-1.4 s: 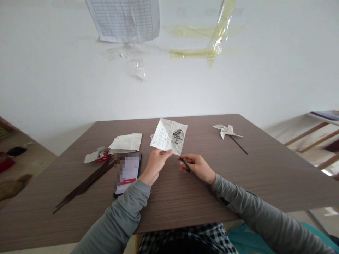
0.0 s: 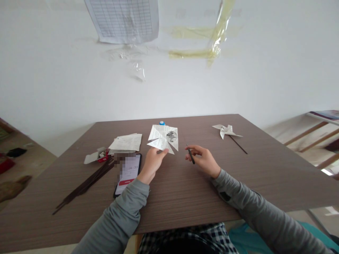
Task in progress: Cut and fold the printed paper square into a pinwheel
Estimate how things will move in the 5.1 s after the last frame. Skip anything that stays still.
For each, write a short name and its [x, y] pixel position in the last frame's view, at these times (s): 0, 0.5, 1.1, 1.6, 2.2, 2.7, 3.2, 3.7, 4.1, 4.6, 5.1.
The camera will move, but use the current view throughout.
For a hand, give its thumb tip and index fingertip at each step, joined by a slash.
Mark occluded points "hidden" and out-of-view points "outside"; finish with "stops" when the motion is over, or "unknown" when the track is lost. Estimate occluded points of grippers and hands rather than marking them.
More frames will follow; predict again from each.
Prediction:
printed paper square: [164, 138] [178, 151] [180, 149] [177, 145] [179, 144] [179, 142] [178, 141] [174, 139] [166, 135] stops
black-handled scissors: [190, 152] [195, 145] [194, 145] [191, 149] [192, 149] [194, 148] [193, 148] [192, 150] [189, 154] [183, 163] [182, 163]
left hand: [169, 149]/[168, 148] [176, 163]/[177, 159] [171, 155]/[170, 157] [168, 146]/[167, 150] [172, 152]/[172, 151] [180, 152]/[178, 149] [180, 156]/[180, 157] [176, 154]/[177, 156] [172, 149]/[170, 152] stops
right hand: [185, 155]/[183, 150] [193, 149]/[191, 143] [192, 151]/[190, 144] [187, 154]/[186, 147] [187, 154]/[187, 146] [188, 152]/[190, 144] [186, 153]/[189, 146] [185, 152]/[188, 147] [184, 156]/[182, 155] [178, 169]/[177, 167] [179, 169]/[177, 169]

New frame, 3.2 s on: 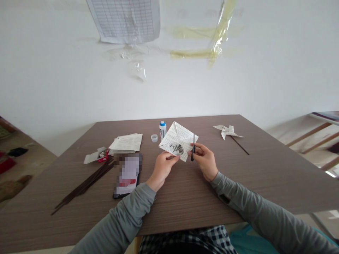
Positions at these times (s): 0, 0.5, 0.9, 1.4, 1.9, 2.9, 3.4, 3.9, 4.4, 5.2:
printed paper square: [178, 141] [174, 139] [166, 134] [164, 133] [165, 132] [166, 132] stops
black-handled scissors: [193, 148] [193, 150] [189, 154] [183, 163] stops
left hand: [180, 156]/[180, 157] [177, 154]/[177, 156] [172, 149]/[171, 152] stops
right hand: [187, 153]/[190, 145] [186, 152]/[188, 147] [184, 156]/[182, 155] [178, 169]/[177, 167] [179, 169]/[177, 168] [178, 169]/[176, 167] [178, 169]/[176, 168] stops

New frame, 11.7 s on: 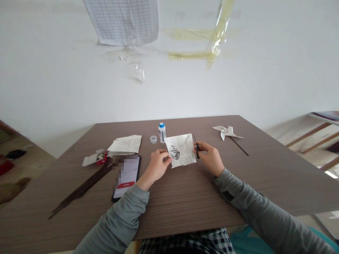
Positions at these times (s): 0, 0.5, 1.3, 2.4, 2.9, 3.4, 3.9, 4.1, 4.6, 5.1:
printed paper square: [181, 150] [181, 151] [181, 147] [179, 146] [179, 144] [171, 139] [166, 135] stops
black-handled scissors: [197, 147] [195, 147] [197, 147] [193, 151] [193, 150] [190, 151] [187, 159] [185, 160] [181, 165] [180, 164]
left hand: [169, 159]/[171, 161] [166, 155]/[168, 158] [168, 153]/[168, 156] [173, 155]/[172, 156] [175, 158]/[175, 160] [170, 153]/[170, 156] [168, 149]/[168, 153] stops
right hand: [195, 151]/[193, 145] [194, 153]/[193, 148] [192, 152]/[193, 146] [187, 154]/[190, 149] [186, 153]/[190, 148] [185, 154]/[184, 149] [180, 162]/[179, 161] [179, 166]/[178, 162] [176, 172]/[175, 170] [175, 172]/[176, 170]

